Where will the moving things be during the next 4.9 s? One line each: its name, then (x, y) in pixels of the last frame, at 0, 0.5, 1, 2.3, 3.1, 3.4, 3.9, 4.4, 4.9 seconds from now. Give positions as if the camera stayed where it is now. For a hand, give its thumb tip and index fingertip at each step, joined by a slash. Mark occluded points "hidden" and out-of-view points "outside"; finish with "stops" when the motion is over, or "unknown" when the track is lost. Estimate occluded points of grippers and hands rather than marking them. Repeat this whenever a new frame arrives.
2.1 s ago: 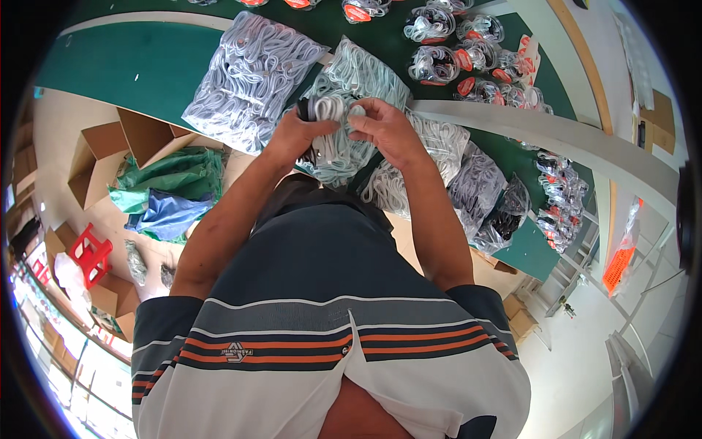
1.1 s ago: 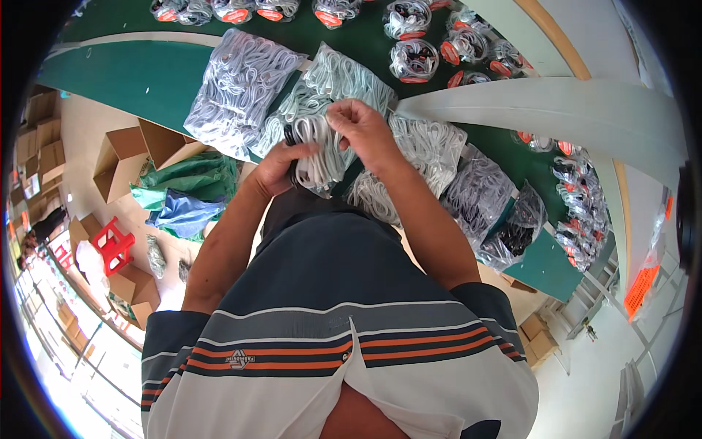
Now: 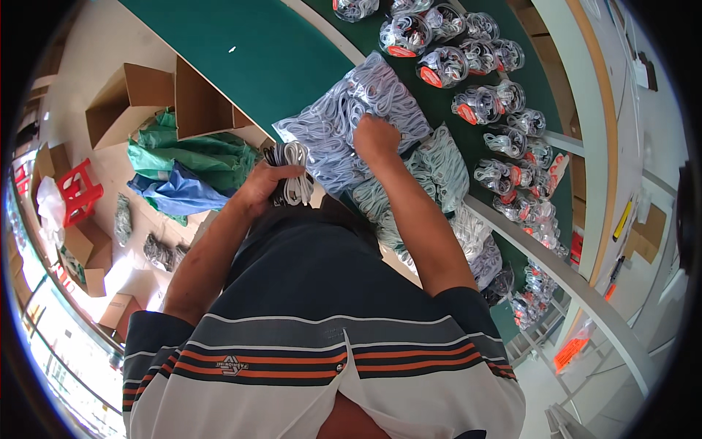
bundle of coiled cables in mixed colours: (288, 172) (289, 164) (289, 159) (348, 144) (433, 191) (447, 212) (455, 288) (445, 333) (473, 309)
clear round plastic jar with orange label: hidden hidden hidden hidden hidden hidden hidden (534, 229) (473, 304)
left hand: (301, 173)/(303, 167) (302, 164)/(305, 159) (299, 157)/(303, 154) (350, 145)/(359, 137) (433, 203)/(431, 186) (428, 227)/(440, 200) (469, 282)/(473, 262) (529, 233)/(533, 225) (464, 311)/(474, 303)
right hand: (362, 128)/(369, 126) (356, 128)/(365, 125) (359, 125)/(369, 123) (374, 128)/(362, 130) (449, 195)/(442, 184) (452, 218)/(452, 202) (462, 288)/(464, 277) (449, 333)/(451, 322) (466, 321)/(476, 304)

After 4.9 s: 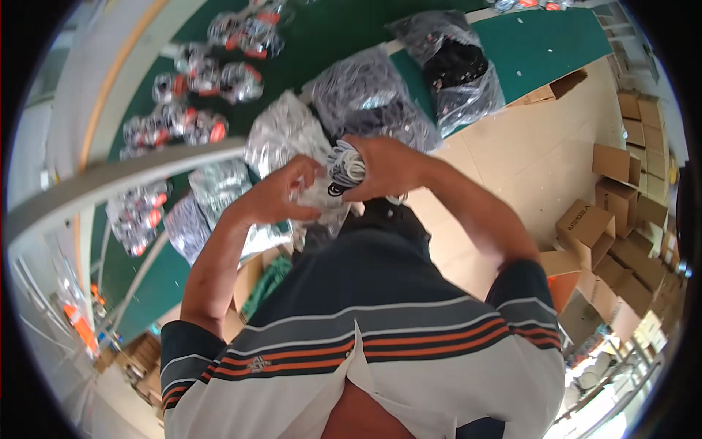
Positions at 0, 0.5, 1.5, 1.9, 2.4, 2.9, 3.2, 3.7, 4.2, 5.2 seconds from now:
bundle of coiled cables in mixed colours: (349, 170) (309, 222) (263, 224) (254, 232) (242, 218) (255, 199) (257, 196) (263, 200) (264, 195) (295, 42)
clear round plastic jar with orange label: (310, 189) (285, 223) (258, 221) (253, 231) (240, 218) (255, 199) (257, 196) (263, 200) (264, 195) (295, 42)
left hand: (314, 210)/(309, 186) (289, 238)/(291, 200) (263, 241)/(261, 183) (262, 250)/(252, 199) (258, 237)/(229, 197) (271, 206)/(236, 186) (260, 211)/(245, 186) (260, 199)/(257, 188) (266, 196)/(259, 182) (201, 244)/(202, 244)
right hand: (358, 193)/(352, 156) (323, 241)/(325, 211) (254, 214)/(261, 197) (244, 224)/(248, 206) (238, 230)/(234, 188) (258, 215)/(242, 181) (263, 209)/(249, 177) (266, 216)/(251, 185) (265, 206)/(245, 176) (301, 54)/(311, 24)

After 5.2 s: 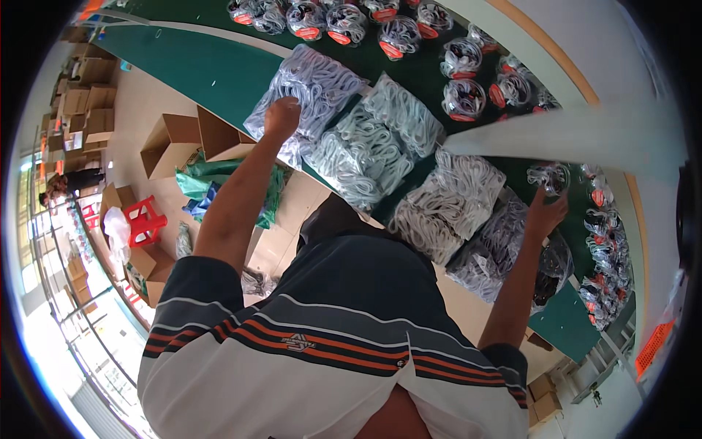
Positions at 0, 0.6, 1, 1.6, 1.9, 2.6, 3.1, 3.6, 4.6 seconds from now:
bundle of coiled cables in mixed colours: hidden hidden hidden (286, 115) (291, 131) (310, 144) (304, 157) (304, 156) (328, 145)
left hand: (301, 106)/(298, 105) (312, 101)/(309, 110) (319, 114)/(313, 118) (292, 113)/(293, 119) (289, 123)/(301, 127) (308, 143)/(318, 141) (314, 156)/(318, 153) (312, 157)/(314, 156) (338, 136)/(342, 138)
right hand: (541, 187)/(563, 191) (393, 171)/(408, 161) (346, 146)/(353, 134) (310, 121)/(319, 118) (301, 112)/(301, 119) (329, 130)/(321, 135) (367, 132)/(372, 140) (355, 126)/(354, 140) (350, 144)/(359, 149)

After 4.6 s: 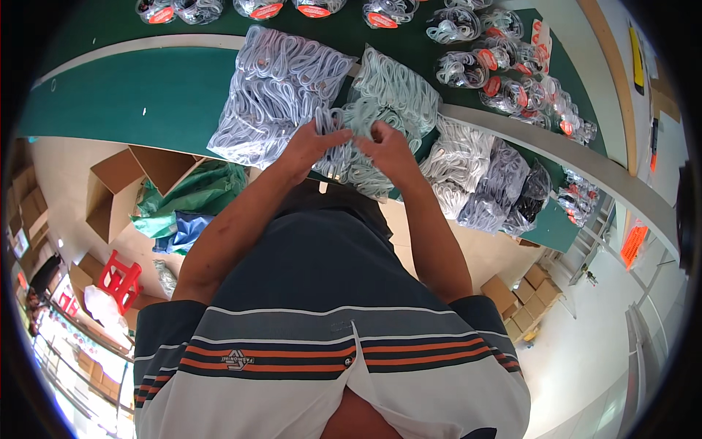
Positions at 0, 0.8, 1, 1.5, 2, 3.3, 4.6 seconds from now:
bundle of coiled cables in mixed colours: (332, 148) (332, 153) (333, 157) (366, 161) (392, 196) (444, 194) (441, 208)
left hand: (344, 137)/(344, 135) (341, 141)/(345, 140) (343, 146)/(346, 143) (380, 153)/(382, 153) (402, 179)/(403, 186) (457, 193)/(456, 188) (454, 210)/(454, 203)
right hand: (359, 141)/(366, 142) (372, 137)/(371, 139) (378, 131)/(379, 135) (387, 165)/(385, 162) (439, 170)/(434, 160) (463, 170)/(455, 163) (451, 198)/(445, 192)

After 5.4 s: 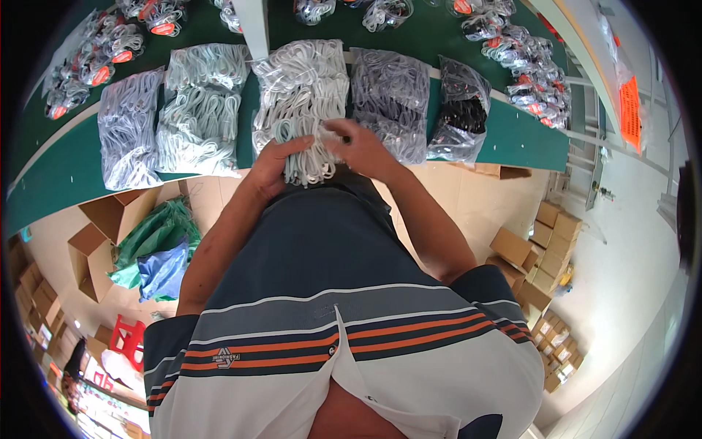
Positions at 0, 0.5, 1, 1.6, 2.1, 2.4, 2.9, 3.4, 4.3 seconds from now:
bundle of coiled cables in mixed colours: (308, 157) (357, 154) (350, 140) (349, 135) (364, 136) (359, 143) (350, 142) (373, 138) (407, 148)
left hand: (310, 143)/(318, 136) (359, 148)/(363, 142) (356, 131)/(356, 123) (361, 131)/(352, 120) (377, 135)/(370, 120) (370, 139)/(367, 126) (355, 138)/(356, 124) (373, 135)/(373, 124) (414, 144)/(414, 142)
right hand: (338, 136)/(338, 128) (391, 115)/(398, 111) (405, 122)/(406, 116) (415, 125)/(416, 118) (399, 117)/(396, 125) (380, 135)/(381, 138) (374, 108)/(376, 105) (398, 133)/(397, 132) (462, 117)/(467, 117)

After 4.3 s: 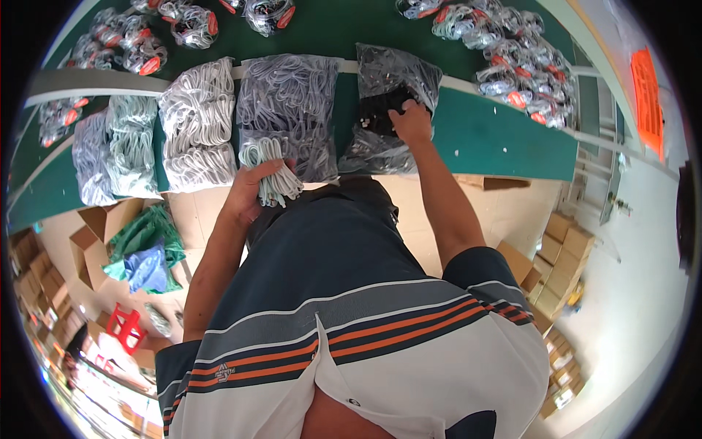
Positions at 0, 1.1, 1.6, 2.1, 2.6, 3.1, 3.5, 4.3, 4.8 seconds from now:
bundle of coiled cables in mixed colours: (272, 170) (350, 157) (347, 148) (361, 151) (351, 154) (374, 141) (407, 118) (482, 124) (474, 130)
clear round plastic jar with orange label: hidden hidden hidden hidden hidden hidden outside (414, 34) (442, 89)
left hand: (278, 165)/(287, 161) (357, 150)/(360, 144) (354, 141)/(356, 134) (374, 148)/(372, 137) (359, 149)/(360, 137) (386, 142)/(381, 128) (413, 139)/(388, 101) outside (397, 106)/(382, 88)
right hand: (395, 114)/(404, 113) (382, 114)/(385, 106) (387, 107)/(380, 110) (367, 114)/(352, 129) (374, 103)/(380, 101) (383, 123)/(378, 113) (407, 129)/(396, 105) (485, 116)/(472, 99) (473, 126)/(465, 102)

